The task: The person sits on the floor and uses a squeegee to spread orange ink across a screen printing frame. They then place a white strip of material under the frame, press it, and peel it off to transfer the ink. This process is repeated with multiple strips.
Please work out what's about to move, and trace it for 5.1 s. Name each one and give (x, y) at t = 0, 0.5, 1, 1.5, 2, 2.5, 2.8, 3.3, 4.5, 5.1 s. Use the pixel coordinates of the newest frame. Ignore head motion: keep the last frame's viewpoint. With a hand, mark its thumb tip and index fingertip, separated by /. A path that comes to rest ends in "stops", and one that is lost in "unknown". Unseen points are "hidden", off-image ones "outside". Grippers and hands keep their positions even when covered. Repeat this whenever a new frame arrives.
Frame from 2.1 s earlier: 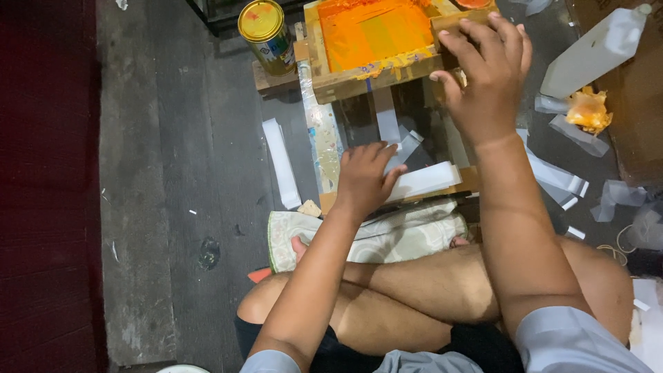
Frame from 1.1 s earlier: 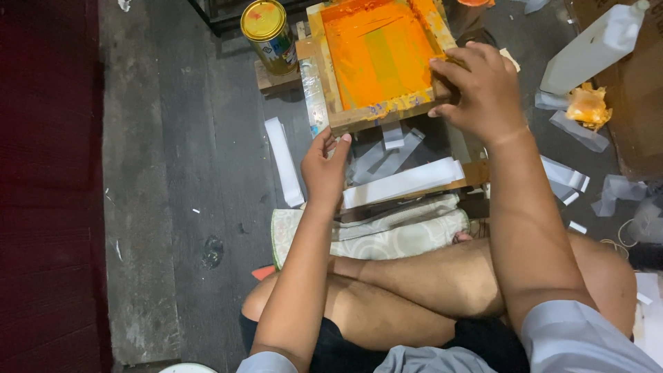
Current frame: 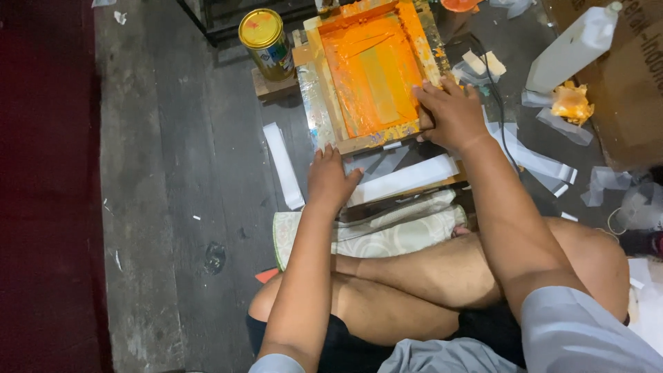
wooden squeegee: (435, 108) (437, 112) (385, 61) (374, 81) (385, 120) (374, 63) (375, 75) (384, 107) (377, 76) (388, 98)
right hand: (421, 141)/(415, 91) (436, 127)/(415, 109) (384, 71)/(367, 65) (359, 85)/(353, 78) (376, 121)/(382, 124) (373, 70)/(370, 76) (370, 95)/(357, 63) (380, 120)/(371, 106) (368, 96)/(369, 85) (380, 103)/(379, 105)

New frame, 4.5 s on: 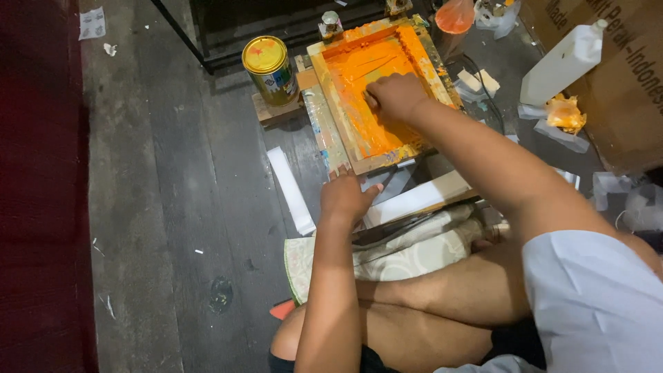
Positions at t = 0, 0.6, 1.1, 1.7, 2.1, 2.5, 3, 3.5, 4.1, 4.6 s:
wooden squeegee: (386, 98) (402, 119) (379, 82) (396, 134) (396, 114) (378, 80) (393, 121) (389, 101) (384, 104) (406, 138)
right hand: (378, 118)/(379, 107) (396, 124)/(392, 126) (364, 90)/(365, 85) (394, 149)/(388, 140) (388, 123)/(387, 123) (356, 84)/(365, 84) (377, 126)/(384, 127) (383, 110)/(387, 109) (366, 106)/(372, 100) (394, 145)/(405, 138)

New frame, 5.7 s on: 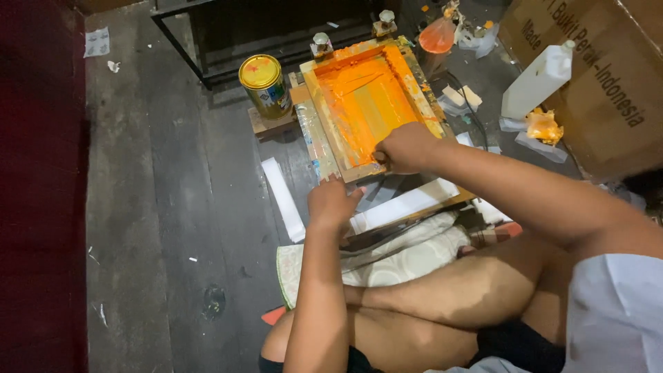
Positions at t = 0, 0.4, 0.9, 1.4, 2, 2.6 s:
wooden screen printing frame with orange ink: (367, 107) (369, 108) (375, 99) (376, 76) (378, 89) (379, 109)
wooden squeegee: (397, 153) (431, 134) (435, 119) (443, 79) (440, 104) (431, 133)
white strip: hidden (395, 168) (395, 168) (384, 147) (412, 185) (393, 178)
left hand: (361, 191)/(338, 182) (364, 190)/(341, 180) (341, 190)/(337, 181) (389, 185)/(388, 166) (370, 205)/(372, 194) (352, 205)/(355, 199)
right hand: (387, 161)/(387, 160) (414, 170)/(414, 134) (432, 144)/(425, 122) (429, 106)/(442, 70) (428, 130)/(432, 97) (418, 168)/(409, 137)

